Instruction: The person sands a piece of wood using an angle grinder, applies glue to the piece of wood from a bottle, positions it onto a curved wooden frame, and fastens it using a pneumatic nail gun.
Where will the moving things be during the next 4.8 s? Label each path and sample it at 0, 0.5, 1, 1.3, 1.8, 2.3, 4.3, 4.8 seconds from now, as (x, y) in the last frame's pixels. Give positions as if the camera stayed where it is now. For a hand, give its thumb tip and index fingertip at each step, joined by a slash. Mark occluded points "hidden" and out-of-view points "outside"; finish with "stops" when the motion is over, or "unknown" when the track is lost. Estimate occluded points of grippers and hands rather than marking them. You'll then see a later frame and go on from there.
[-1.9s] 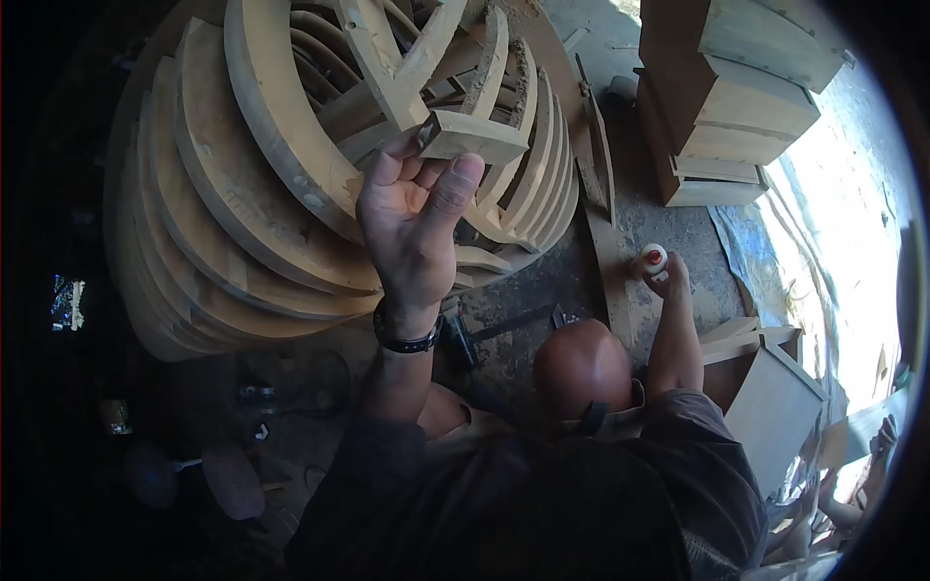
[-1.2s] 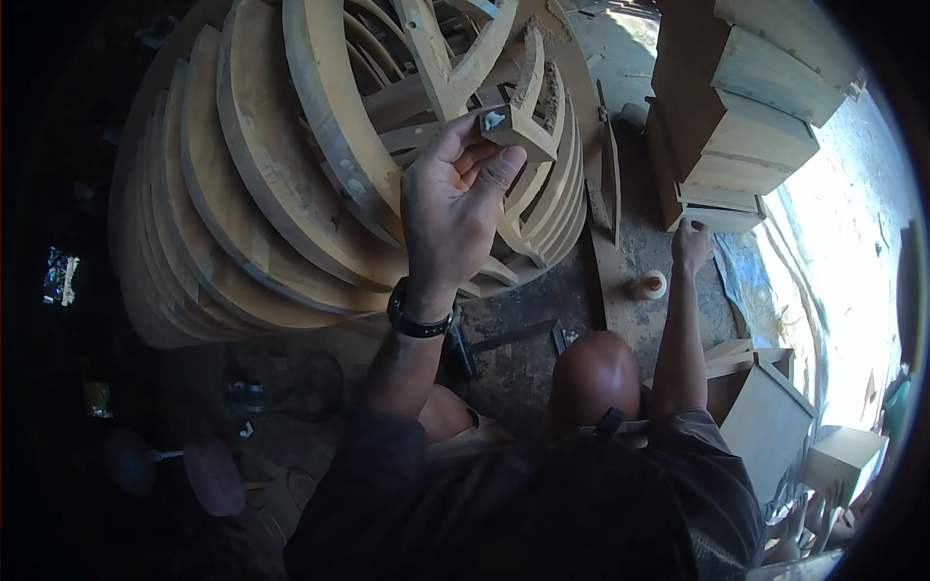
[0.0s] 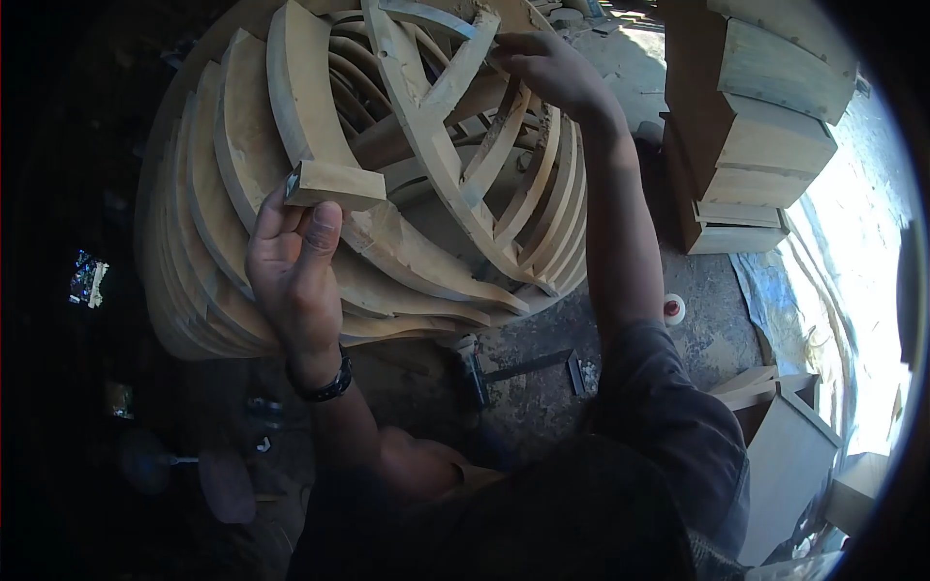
small wooden block: (336, 184) (433, 87) (504, 27) (513, 47) (500, 54) (499, 56) (506, 72) hidden
left hand: (319, 208)/(308, 168) (456, 91)/(427, 69) (518, 32)/(494, 17) (458, 26)/(439, 11) (460, 46)/(464, 36) (484, 27)/(469, 38) (469, 42)/(478, 26) unknown
right hand: (510, 57)/(502, 37) (519, 46)/(507, 46) (542, 50)/(532, 35) (545, 63)/(545, 60) (529, 65)/(532, 67) (527, 69)/(531, 68) (521, 62)/(507, 72) unknown

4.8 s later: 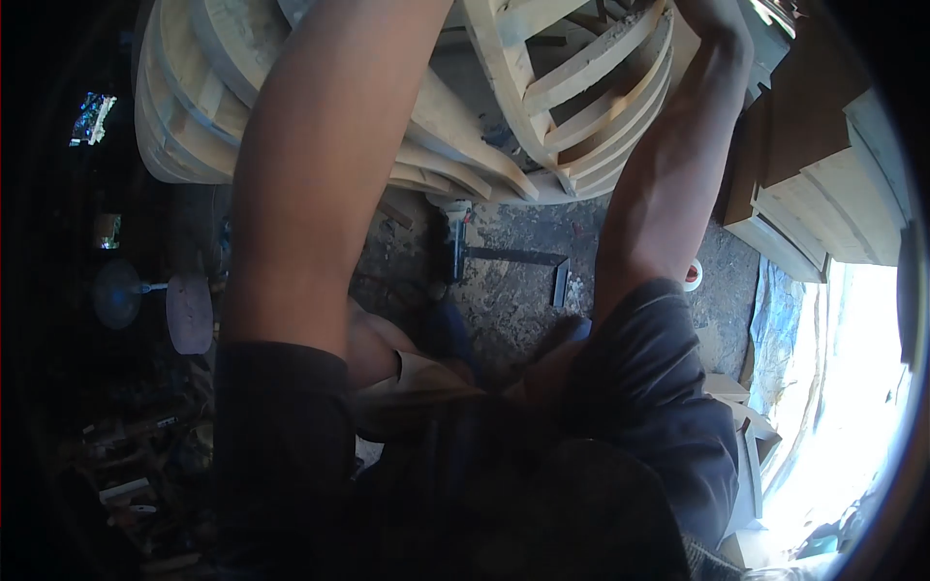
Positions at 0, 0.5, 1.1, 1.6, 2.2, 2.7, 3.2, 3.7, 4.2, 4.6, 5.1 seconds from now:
blue pneumatic nail gun: hidden hidden (332, 350) (344, 345) (199, 293) (177, 208) (297, 41) hidden hidden hidden hidden

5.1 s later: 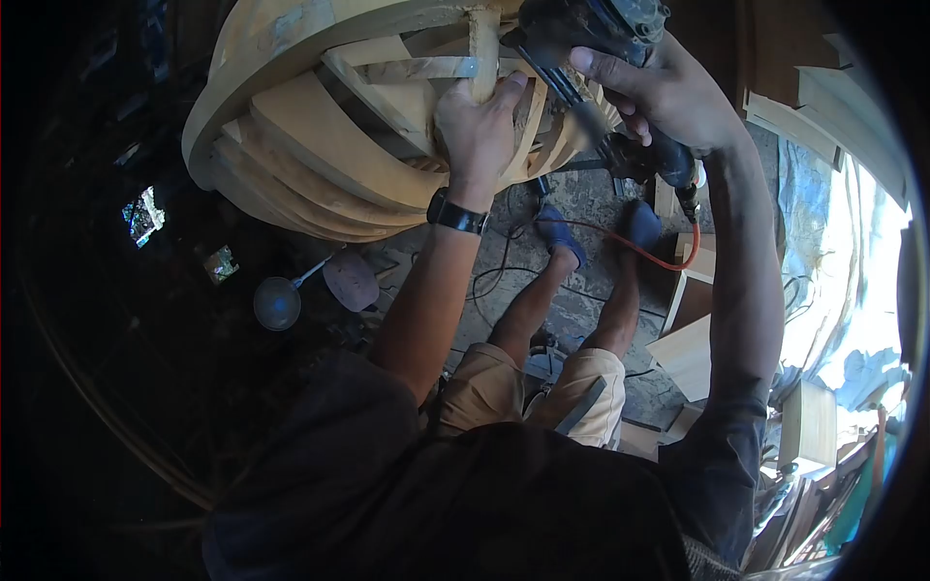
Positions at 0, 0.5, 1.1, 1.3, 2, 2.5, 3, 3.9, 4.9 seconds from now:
blue pneumatic nail gun: (603, 65) (651, 93) (629, 105) (629, 110) (631, 152) (617, 149) (604, 147) (528, 160) (397, 182)
left hand: (518, 76)/(508, 80) (523, 74)/(512, 74) (523, 72)/(511, 72) (521, 77)/(508, 75) (509, 72)/(499, 75) (506, 71)/(497, 69) (509, 69)/(497, 71) (469, 87)/(466, 74) (549, 74)/(537, 75)
right hand: (567, 58)/(602, 83) (624, 76)/(637, 106) (601, 93)/(610, 120) (601, 95)/(613, 127) (607, 132)/(604, 143) (596, 132)/(593, 148) (574, 138)/(582, 136) (562, 140)/(577, 118) (472, 119)/(522, 161)

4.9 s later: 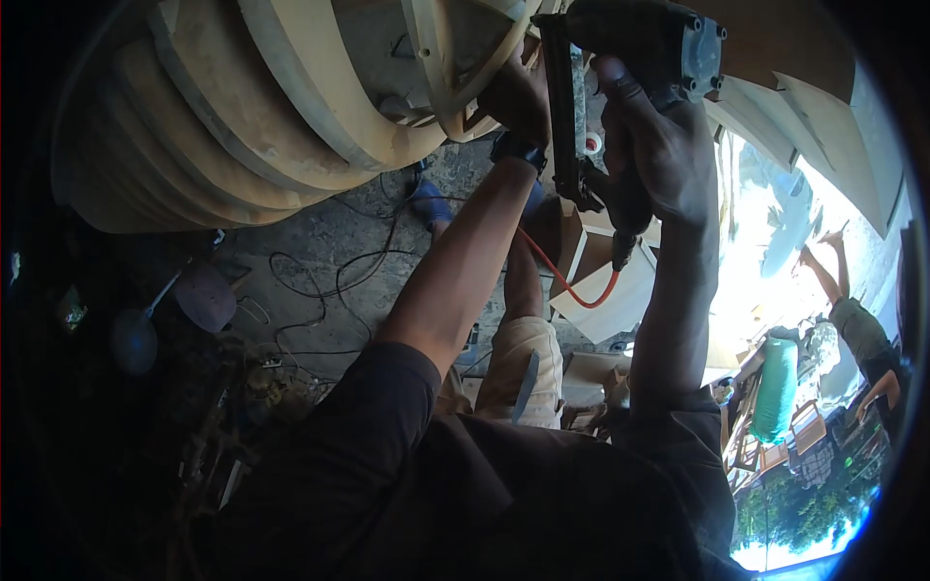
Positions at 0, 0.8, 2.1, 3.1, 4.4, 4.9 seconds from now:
blue pneumatic nail gun: (622, 87) (612, 70) (613, 32) (607, 24) (619, 57) (627, 71)
left hand: (547, 39)/(525, 38) (552, 42)/(531, 41) (558, 58)/(534, 37) (545, 59)/(525, 35) (556, 47)/(526, 32) (562, 44)/(524, 31)
right hand: (605, 58)/(603, 107) (596, 47)/(598, 58) (596, 76)/(592, 58) (593, 82)/(594, 63) (608, 84)/(597, 56) (609, 81)/(608, 60)

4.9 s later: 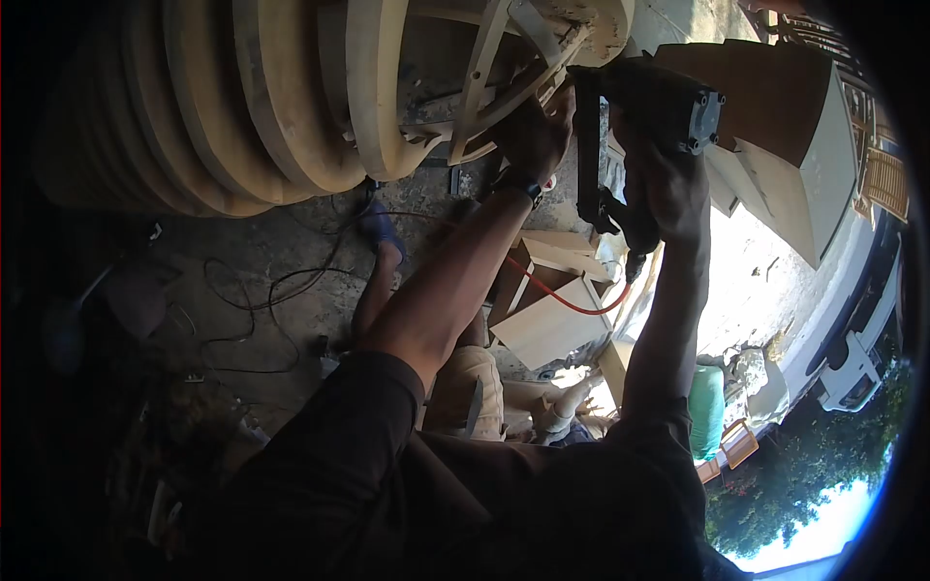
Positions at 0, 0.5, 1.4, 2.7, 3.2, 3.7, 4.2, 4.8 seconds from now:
small wooden block: hidden hidden (592, 84) (592, 84) (592, 84) (560, 78) hidden hidden
blue pneumatic nail gun: (639, 131) (634, 134) (657, 193) (634, 156) (638, 163) (622, 157) (613, 147) (617, 148)
left hand: (569, 91)/(535, 72) (570, 103)/(540, 65) (560, 56)/(556, 78) (558, 88)/(523, 86) (585, 107)/(568, 89) (544, 78)/(559, 56) (571, 73)/(577, 54) (566, 70)/(565, 54)
right hand: (624, 136)/(624, 118) (629, 121)/(615, 119) (656, 182)/(635, 208) (629, 145)/(612, 152) (630, 159)/(614, 160) (617, 144)/(599, 161) (607, 141)/(588, 151) (608, 137)/(595, 176)

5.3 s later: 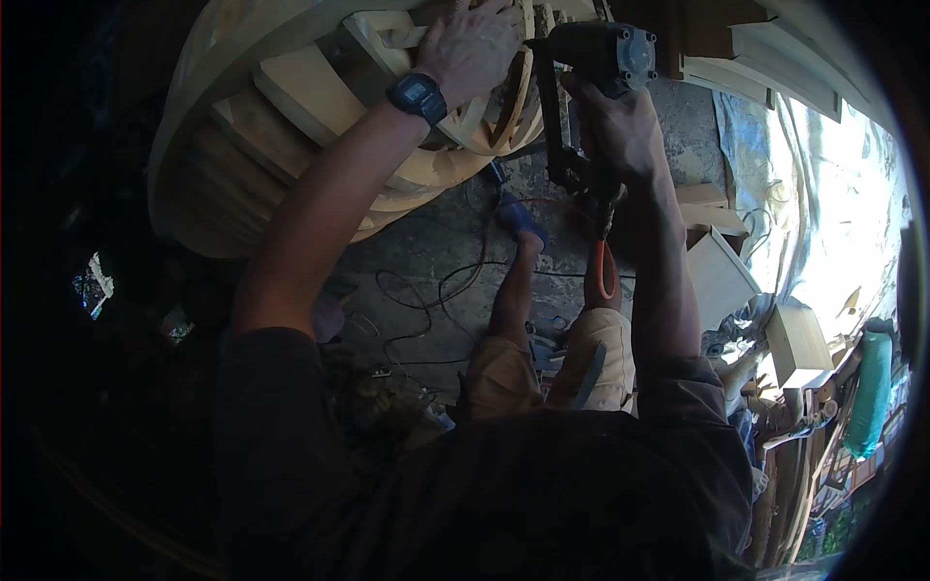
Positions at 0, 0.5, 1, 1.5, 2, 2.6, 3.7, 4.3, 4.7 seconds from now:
blue pneumatic nail gun: (590, 80) (620, 97) (618, 99) (594, 91) (590, 89) (611, 101) (605, 101) (620, 155) (611, 138)
left hand: (513, 45)/(516, 24) (525, 61)/(513, 33) (508, 53)/(490, 50) (502, 41)/(482, 48) (505, 43)/(491, 48) (491, 40)/(481, 54) (476, 33)/(471, 41) (491, 80)/(472, 53) (468, 42)/(447, 24)
right hand: (566, 73)/(583, 119) (598, 85)/(598, 99) (596, 85)/(592, 86) (574, 90)/(570, 93) (565, 79)/(572, 112) (586, 82)/(589, 119) (580, 89)/(586, 117) (629, 145)/(611, 163) (616, 128)/(604, 147)

